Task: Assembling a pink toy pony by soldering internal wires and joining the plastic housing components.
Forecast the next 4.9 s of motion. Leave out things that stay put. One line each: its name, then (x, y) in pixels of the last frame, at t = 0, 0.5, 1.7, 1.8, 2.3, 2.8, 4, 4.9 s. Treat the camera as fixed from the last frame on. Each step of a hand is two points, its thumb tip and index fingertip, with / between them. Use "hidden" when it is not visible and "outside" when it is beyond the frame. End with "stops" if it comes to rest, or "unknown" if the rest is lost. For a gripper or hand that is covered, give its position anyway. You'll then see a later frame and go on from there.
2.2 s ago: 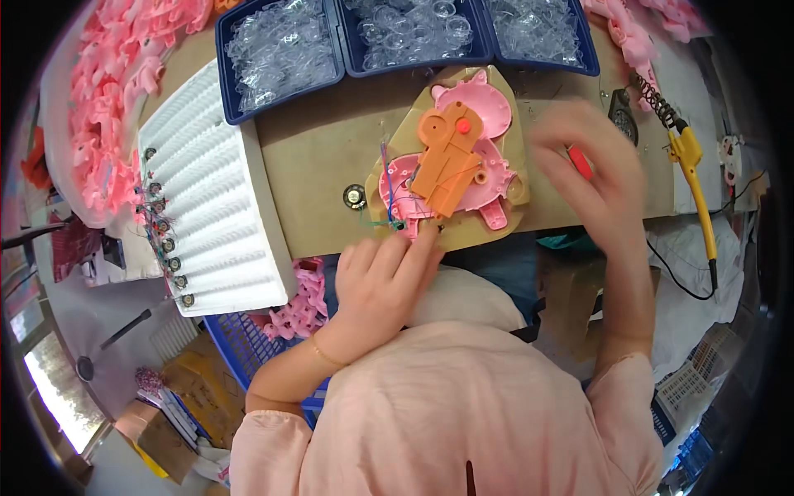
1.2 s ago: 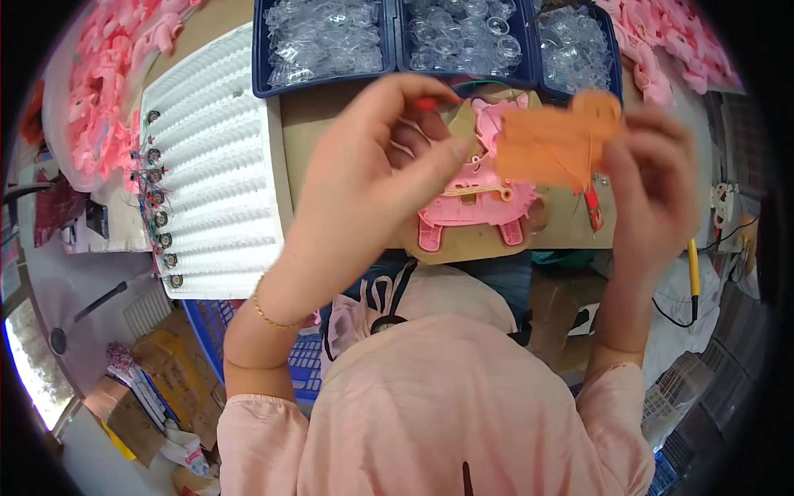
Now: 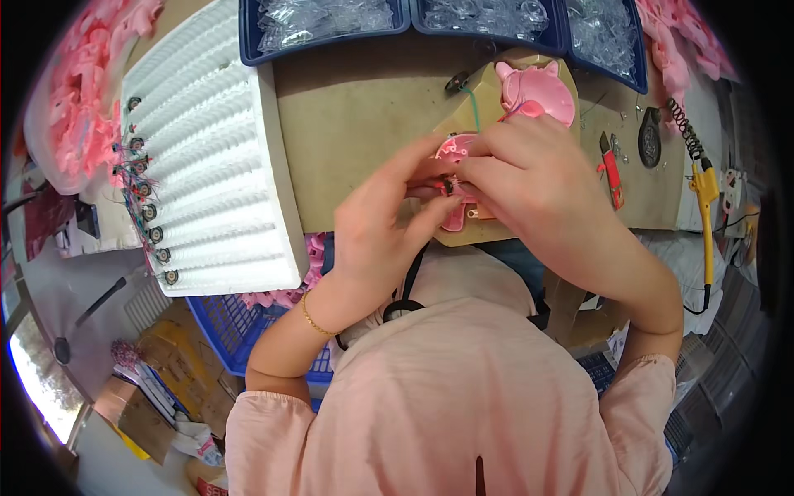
orange plastic gearbox: (524, 194) (516, 198) (516, 198) (516, 198) (514, 185) (497, 229) stops
left hand: (456, 198)/(439, 149) (420, 203)/(437, 172) (415, 229)/(437, 174) (413, 229)/(436, 173) (493, 119)/(489, 102) (510, 121)/(500, 108) (528, 100)/(522, 97) (489, 83)/(474, 62)
right hand: (488, 200)/(477, 172) (481, 188)/(476, 172) (464, 170)/(445, 138) (461, 169)/(444, 136) (556, 185)/(559, 171) (565, 107)/(555, 101) (546, 86)/(536, 66) (565, 215)/(556, 198)

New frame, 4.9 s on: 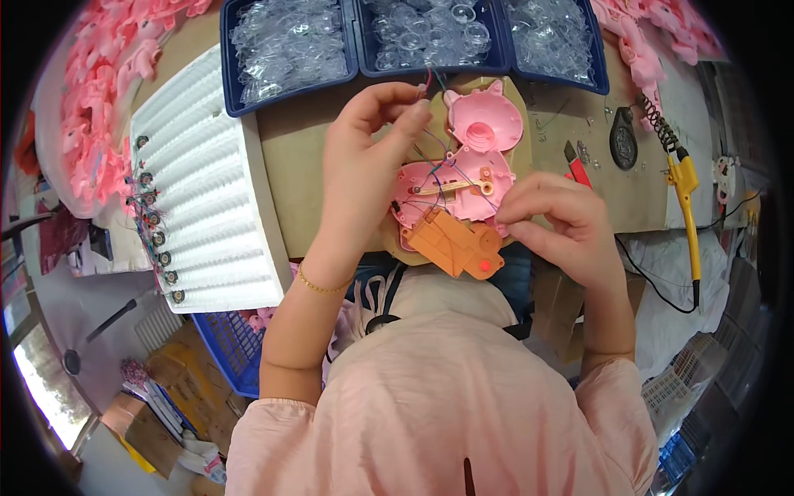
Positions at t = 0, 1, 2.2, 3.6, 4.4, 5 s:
orange plastic gearbox: (455, 244) (455, 244) (455, 244) (466, 190) (473, 186) (466, 191)
left hand: (429, 114)/(419, 95) (436, 153)/(431, 137) (429, 150)/(428, 125) (419, 221)/(426, 173) (448, 221)/(456, 175) (429, 208)/(437, 177)
right hand: (516, 227)/(504, 212) (457, 191)/(458, 182) (469, 205)/(464, 183) (509, 216)/(513, 155) (491, 196)/(508, 180) (485, 150)/(477, 116)

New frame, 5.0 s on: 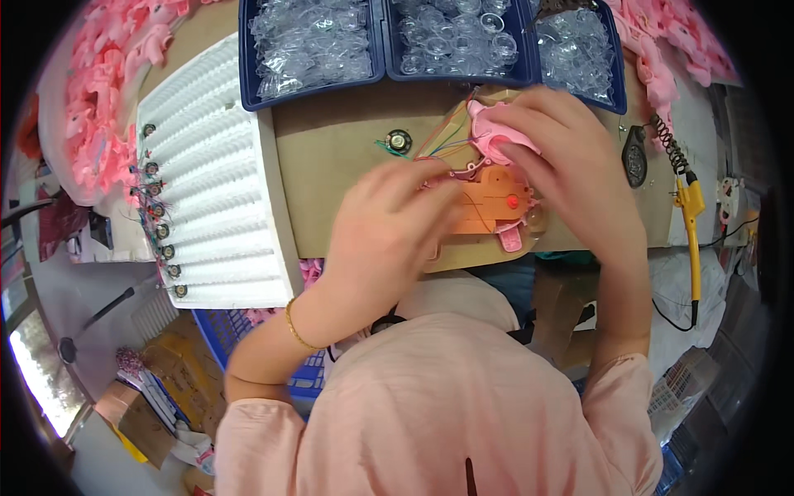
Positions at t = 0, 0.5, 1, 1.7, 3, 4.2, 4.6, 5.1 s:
small round speaker with wire harness: (398, 141) (427, 130) (435, 118) (523, 134) (497, 147) stops
left hand: (446, 217)/(456, 187) (462, 177)/(440, 167) (448, 176)/(440, 166) (448, 171)/(437, 168) (450, 224)/(468, 203) (447, 226)/(463, 197) (474, 294)/(470, 214) (481, 260)/(495, 226)
right hand: (505, 162)/(500, 128) (477, 144)/(475, 144) (474, 142)/(459, 122) (519, 144)/(517, 109) (506, 153)/(503, 135) (502, 274)/(504, 276) (549, 209)/(549, 211) (534, 242)/(534, 240)

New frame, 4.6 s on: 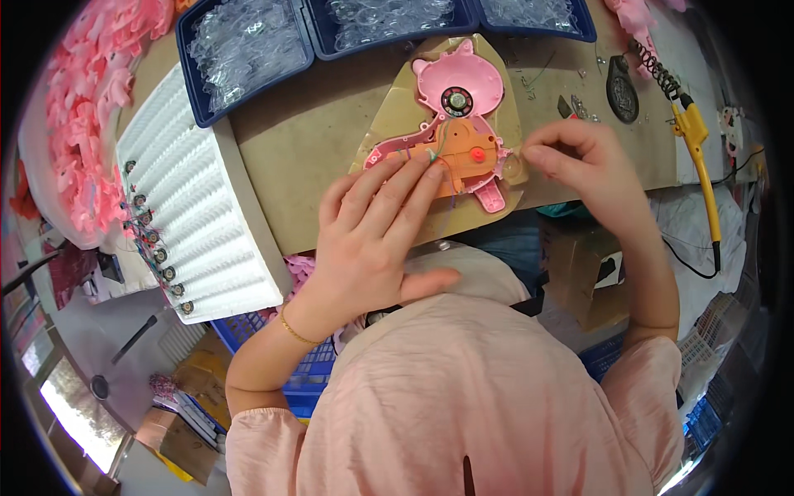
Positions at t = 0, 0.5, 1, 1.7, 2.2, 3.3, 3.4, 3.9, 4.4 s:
pink pony shell half: hidden hidden hidden hidden hidden (109, 7) (109, 7) hidden (120, 37)
left hand: (458, 265)/(437, 180) (462, 227)/(467, 187) (445, 228)/(453, 193) (457, 239)/(459, 200) (425, 202)/(430, 141) unknown
right hand: (528, 159)/(529, 162) (522, 199)/(523, 197) (511, 156)/(503, 140) (509, 162)/(510, 145) (395, 10)/(390, 9) (413, 45)/(399, 17) (417, 51)/(402, 23) (406, 46)/(393, 21) (398, 75)/(382, 52)

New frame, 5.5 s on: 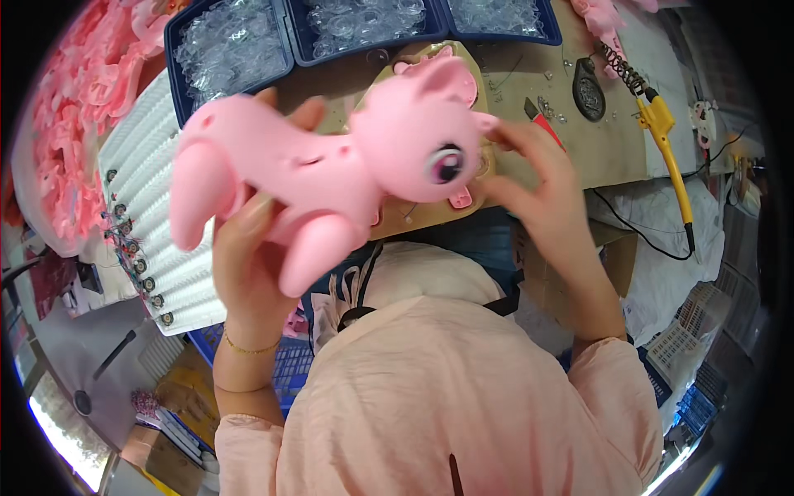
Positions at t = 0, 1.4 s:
pink pony shell half: (329, 167) (324, 140)
left hand: (258, 189)/(266, 96) (321, 167)/(320, 149)
right hand: (483, 171)/(491, 138) (409, 222)/(404, 204)

